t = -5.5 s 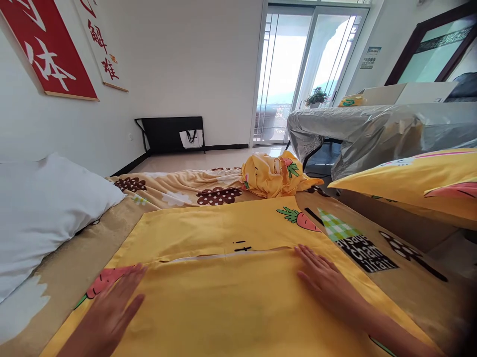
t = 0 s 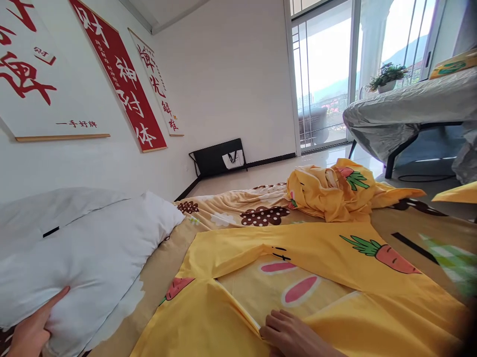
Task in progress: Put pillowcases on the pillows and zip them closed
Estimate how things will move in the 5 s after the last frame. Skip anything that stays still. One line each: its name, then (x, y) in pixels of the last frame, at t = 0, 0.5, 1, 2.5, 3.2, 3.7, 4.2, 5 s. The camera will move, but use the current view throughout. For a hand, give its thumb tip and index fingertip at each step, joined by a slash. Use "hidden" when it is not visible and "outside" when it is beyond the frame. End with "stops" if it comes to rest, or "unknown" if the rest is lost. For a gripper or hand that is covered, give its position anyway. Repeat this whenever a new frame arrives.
yellow carrot-print pillowcase: (287, 293) (294, 290) (301, 293) outside stops
white pillow with navy stripe: hidden (134, 227) (219, 223) (213, 169) (311, 184) (312, 219) (334, 246) (342, 252)
right hand: (281, 350)/(270, 349) (270, 343)/(267, 341) (259, 332)/(265, 330) (215, 144)/(224, 150) unknown

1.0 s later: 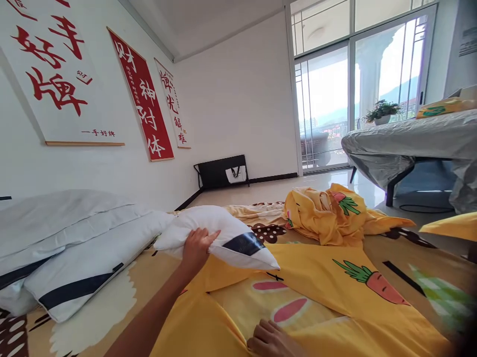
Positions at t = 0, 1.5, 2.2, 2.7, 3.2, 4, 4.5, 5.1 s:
yellow carrot-print pillowcase: (287, 309) (174, 333) stops
white pillow with navy stripe: (216, 236) (207, 186) (282, 209) (293, 239) (295, 269) (292, 272) (281, 262) (294, 261)
left hand: (205, 242)/(217, 232) (190, 243)/(208, 238) (160, 247)/(180, 239) (196, 250)/(198, 239) (226, 268)/(219, 258) (216, 246)/(221, 247) (223, 273)/(232, 271) (231, 250)/(231, 258)
right hand: (245, 350)/(252, 349) (218, 166)/(224, 171) unknown

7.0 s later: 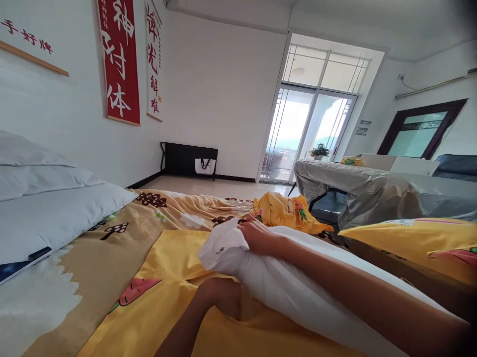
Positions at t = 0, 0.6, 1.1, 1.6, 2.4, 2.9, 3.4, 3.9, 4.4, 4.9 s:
yellow carrot-print pillowcase: (220, 325) (206, 321) (208, 340) (216, 343) (217, 333) (213, 356) (228, 356) outside outside outside
white pillow with navy stripe: (313, 283) (296, 281) hidden hidden (333, 298) (346, 312) (357, 310) (374, 324) (359, 302) (370, 292)
left hand: (232, 319)/(230, 321) (208, 270)/(209, 261) (206, 250)/(206, 252) (213, 249)/(214, 250) (194, 267)/(196, 261) (200, 272)/(210, 264) (219, 278)/(231, 263) (217, 289)/(227, 280) (226, 291)/(222, 296) outside/(234, 343)
right hand: (241, 240)/(240, 240) (234, 249)/(233, 250) unknown

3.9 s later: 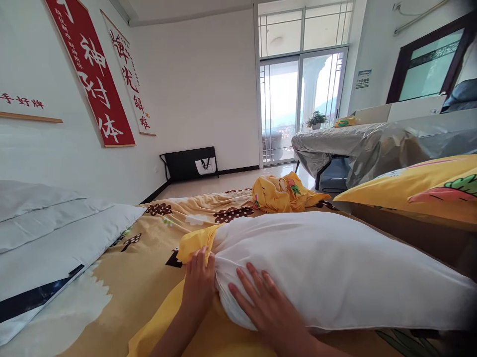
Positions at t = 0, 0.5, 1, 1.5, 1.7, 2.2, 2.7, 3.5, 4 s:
yellow carrot-print pillowcase: (216, 330) (223, 330) (244, 328) (256, 326) (237, 332) (240, 339) (237, 320) (227, 290) (215, 291)
white pillow with navy stripe: (328, 270) (323, 255) (333, 245) (331, 233) (330, 257) (334, 254) (329, 259) (320, 262) (314, 270)
left hand: (207, 269)/(216, 261) (216, 269)/(215, 275) (234, 324)/(225, 306) (257, 282)/(248, 284) (250, 291)/(243, 300) (256, 299)/(253, 303) (246, 264)/(241, 271) (214, 317)/(211, 344) (213, 297)/(211, 321)
right hand: (242, 304)/(230, 285) (247, 288)/(226, 272) (236, 261)/(224, 267) (233, 254)/(227, 256) (241, 287)/(230, 277) (274, 261)/(252, 250) (263, 282)/(258, 283) (252, 253)/(231, 239) (256, 286)/(242, 286)

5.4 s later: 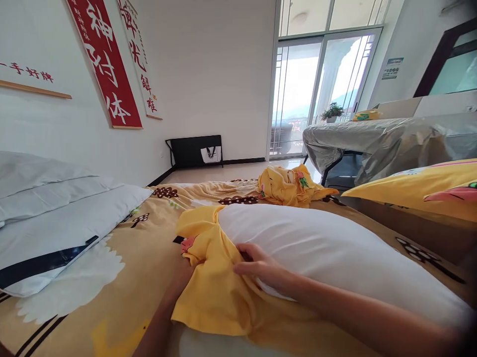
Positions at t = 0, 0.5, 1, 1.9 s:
yellow carrot-print pillowcase: (216, 283) (209, 259) (216, 265) (209, 264)
white pillow with navy stripe: (324, 263) (313, 262) (295, 247) (275, 236)
right hand: (231, 271)/(226, 264) (250, 319)/(242, 305) (256, 272)/(251, 269) (185, 230)/(191, 231)

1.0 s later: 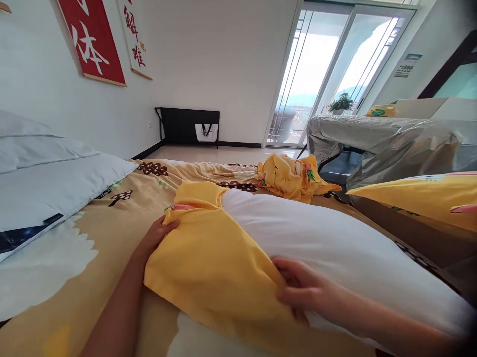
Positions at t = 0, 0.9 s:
yellow carrot-print pillowcase: (216, 268) (206, 265)
white pillow with navy stripe: (324, 258) (294, 239)
left hand: (183, 223)/(183, 216) (161, 213)/(173, 216)
right hand: (276, 290)/(263, 280) (178, 222)/(184, 222)

